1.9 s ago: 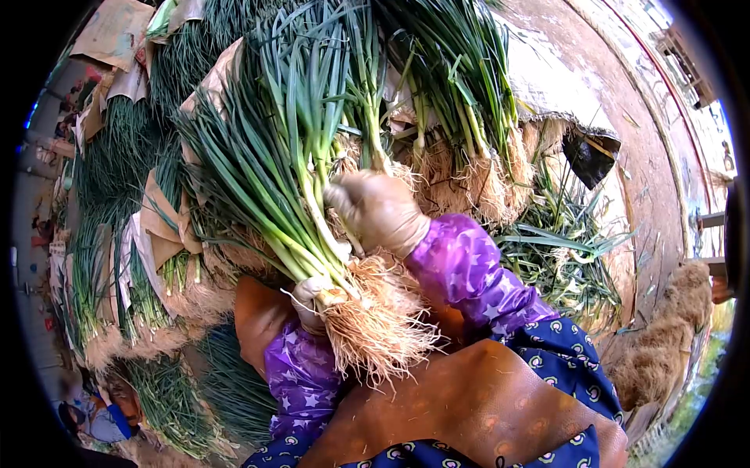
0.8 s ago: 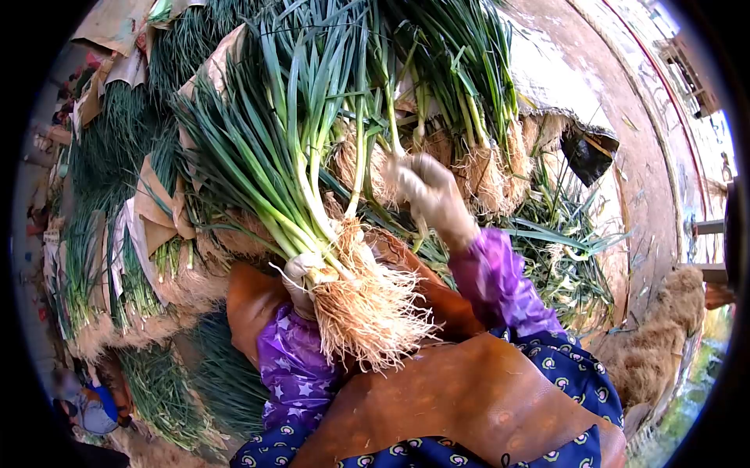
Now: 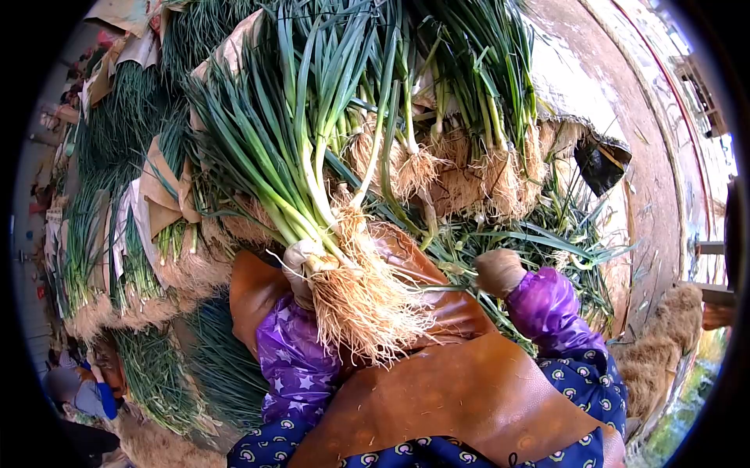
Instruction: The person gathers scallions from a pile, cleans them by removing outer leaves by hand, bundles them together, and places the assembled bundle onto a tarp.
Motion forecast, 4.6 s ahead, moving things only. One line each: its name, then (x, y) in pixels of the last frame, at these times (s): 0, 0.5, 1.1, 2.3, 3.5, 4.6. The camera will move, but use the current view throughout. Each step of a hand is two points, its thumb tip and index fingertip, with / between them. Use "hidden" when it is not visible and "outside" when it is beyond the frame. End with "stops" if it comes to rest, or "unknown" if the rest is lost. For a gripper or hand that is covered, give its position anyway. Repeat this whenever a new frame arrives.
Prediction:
bundle of scallions: (302, 193) (316, 194) (324, 203) (310, 198) (302, 173) (313, 192)
left hand: (302, 246)/(328, 232) (321, 256)/(349, 242) (328, 234)/(356, 220) (298, 257)/(332, 235) (286, 258)/(350, 209) (285, 283)/(316, 246)
right hand: (459, 282)/(476, 275) (395, 138)/(406, 148) (382, 135)/(369, 145) (404, 304)/(414, 305) (387, 125)/(409, 125) (491, 250)/(490, 242)

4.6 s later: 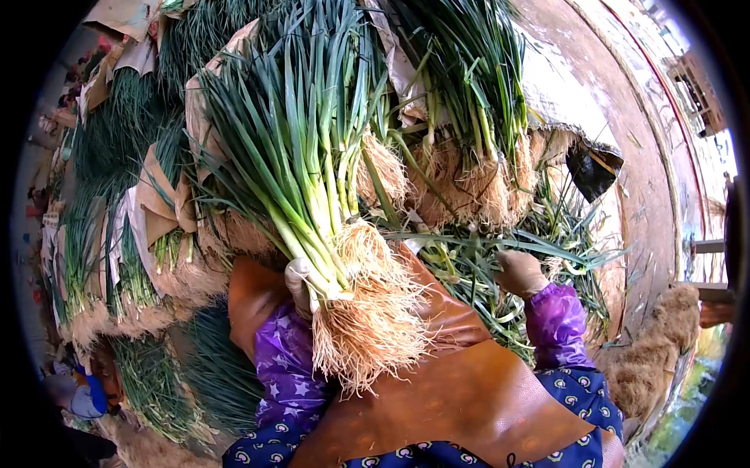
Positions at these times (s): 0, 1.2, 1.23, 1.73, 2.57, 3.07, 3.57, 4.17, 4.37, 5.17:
bundle of scallions: (307, 205) (312, 208) (315, 210) (321, 206) (322, 204) (324, 209) (320, 212) (307, 221) (311, 225) (334, 222)
loose scallion leaf: hidden hidden hidden hidden hidden (394, 162) (493, 216) hidden hidden hidden
left hand: (280, 294)/(310, 257) (302, 278)/(332, 244) (307, 274)/(337, 242) (327, 264)/(356, 235) (338, 268)/(368, 254) (336, 259)/(361, 242) (303, 260)/(322, 265) (291, 289)/(291, 278) (302, 284)/(305, 271) (346, 272)/(364, 257)
right hand: (482, 259)/(482, 251) (457, 259)/(461, 250) (443, 248)/(448, 234) (384, 203)/(383, 210) (355, 164)/(361, 164) (383, 178)/(372, 177) (499, 252)/(504, 236) (516, 240)/(519, 220) (446, 265)/(426, 213) (465, 227)/(468, 226)

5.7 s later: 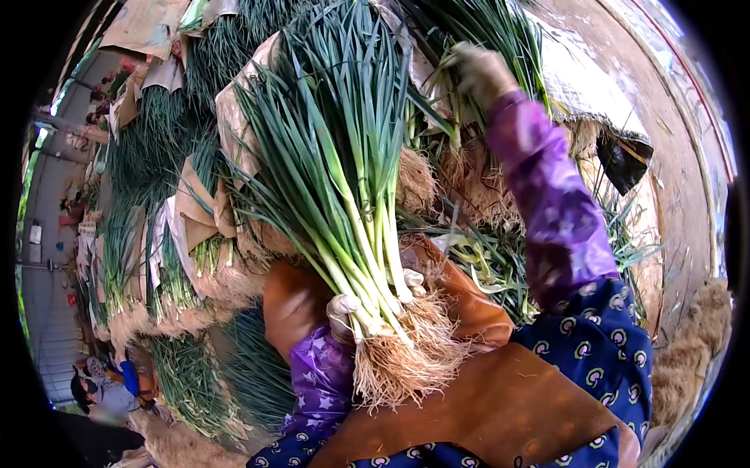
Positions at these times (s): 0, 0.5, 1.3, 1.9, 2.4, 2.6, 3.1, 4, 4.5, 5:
bundle of scallions: (357, 222) (346, 216) (371, 238) (375, 223) (228, 250) (224, 243) (266, 271) (271, 282) (261, 282) (260, 294)
left hand: (303, 293)/(323, 274) (384, 301)/(414, 296) (353, 281)/(376, 261) (320, 304)/(361, 264) (158, 335)/(207, 296) (156, 335)/(212, 303) (229, 358)/(270, 315) (283, 401)/(306, 339) (252, 390)/(286, 344) (245, 393)/(275, 309)
right hand: (445, 54)/(437, 57) (346, 74)/(345, 58) (589, 301)/(595, 283) (451, 418)/(467, 313) (466, 188)/(450, 201) (427, 398)/(375, 326) (461, 242)/(448, 245) (430, 244)/(416, 261) (338, 351)/(310, 318) (498, 268)/(488, 241)

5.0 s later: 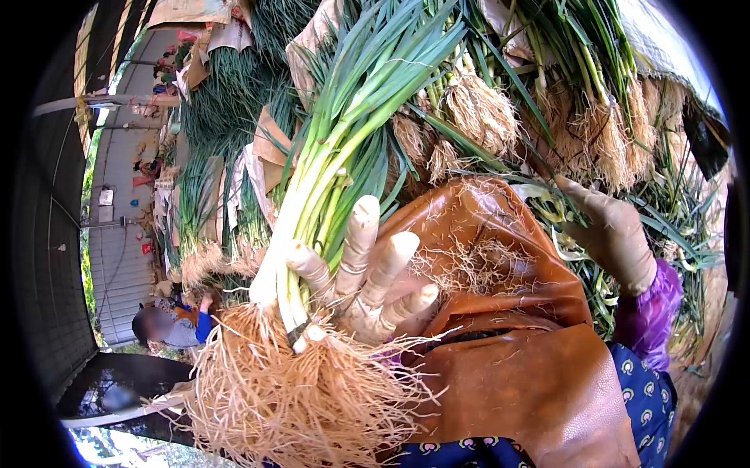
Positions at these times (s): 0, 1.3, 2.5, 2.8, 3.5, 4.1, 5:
bundle of scallions: (311, 216) (338, 218) (308, 324) (371, 335) stops
loose scallion leaf: hidden hidden hidden (346, 285) (346, 285) (311, 271) hidden
left hand: (265, 313)/(307, 220) (342, 296)/(403, 248) (291, 391)/(281, 359) (366, 368)/(368, 349) (363, 312)/(348, 309) (323, 275)/(332, 273) (386, 239)/(371, 224)
right hand: (578, 225)/(570, 190) (610, 23)/(599, 16) (243, 364)/(250, 352) (288, 293)/(289, 288) (307, 235)/(303, 227) (297, 247)/(302, 232) (534, 141)/(524, 117)

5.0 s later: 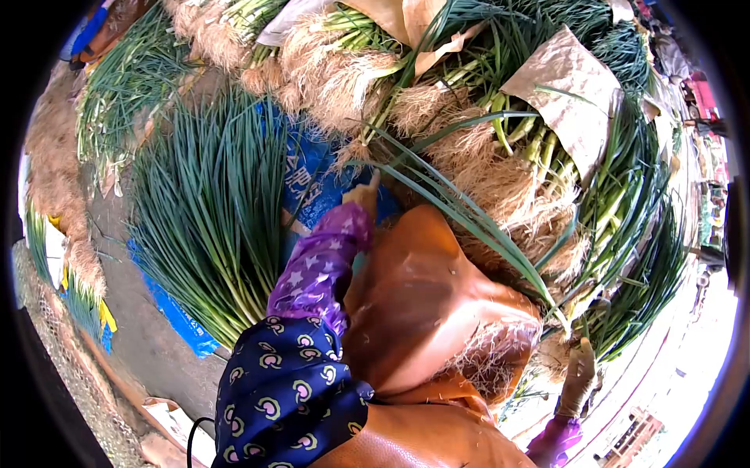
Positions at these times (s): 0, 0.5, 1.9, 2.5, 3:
blue printed tarp: (287, 216) (287, 216) (279, 226) (277, 218) (270, 238)
single scallion with roots: (396, 94) (396, 94) (379, 114) (633, 53) hidden
left hand: (368, 205)/(373, 175) (332, 251)/(332, 251) (312, 233)/(311, 231) (276, 253)/(276, 248) (278, 254)/(275, 252)
right hand: (576, 358)/(587, 344) (509, 255)/(508, 233) (322, 167)/(328, 182) (670, 241)/(669, 222) (404, 221)/(425, 238)

